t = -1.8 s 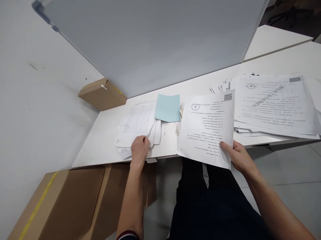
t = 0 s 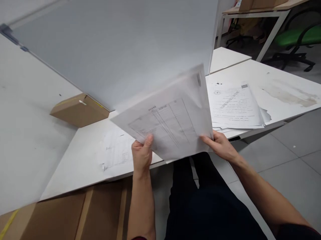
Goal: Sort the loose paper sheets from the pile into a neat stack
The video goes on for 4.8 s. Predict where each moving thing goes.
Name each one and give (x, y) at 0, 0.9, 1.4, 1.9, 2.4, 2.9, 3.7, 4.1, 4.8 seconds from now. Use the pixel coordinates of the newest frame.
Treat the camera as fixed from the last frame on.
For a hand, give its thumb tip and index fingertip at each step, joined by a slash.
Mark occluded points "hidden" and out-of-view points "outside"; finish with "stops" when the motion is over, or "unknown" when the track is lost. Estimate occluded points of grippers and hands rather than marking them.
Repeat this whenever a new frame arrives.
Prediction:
bunch of white printed sheets: (168, 119) (165, 114) (153, 116) (175, 135) (172, 137) (194, 144) (204, 153) (202, 152) (236, 101)
left hand: (151, 137)/(148, 129) (154, 134)/(152, 128) (138, 135)/(127, 123) (159, 145)/(159, 141) (160, 145)/(159, 143) (162, 142)/(162, 142) (165, 134)/(167, 125) (165, 136)/(169, 126) (167, 137)/(167, 128)
right hand: (201, 137)/(199, 139) (191, 128)/(187, 127) (204, 113)/(198, 113) (203, 117)/(202, 122) (209, 121)/(206, 126) (225, 150)/(225, 155) (224, 156)/(223, 165) (222, 155)/(223, 165) (252, 110)/(251, 117)

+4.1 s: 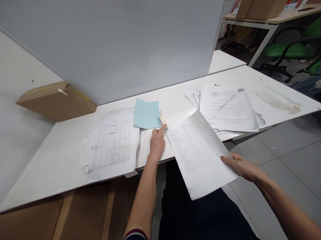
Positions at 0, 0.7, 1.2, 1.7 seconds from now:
bunch of white printed sheets: (201, 154) (236, 103) (227, 105) (227, 105)
light blue paper sheet: (146, 113) (146, 113) (146, 113) (138, 119)
left hand: (161, 135)/(166, 125) (164, 136)/(164, 127) (138, 131)/(135, 132) (143, 134)/(145, 133)
right hand: (221, 157)/(220, 167) (250, 113)/(248, 120) (231, 124)/(232, 117) (193, 147)/(187, 144)

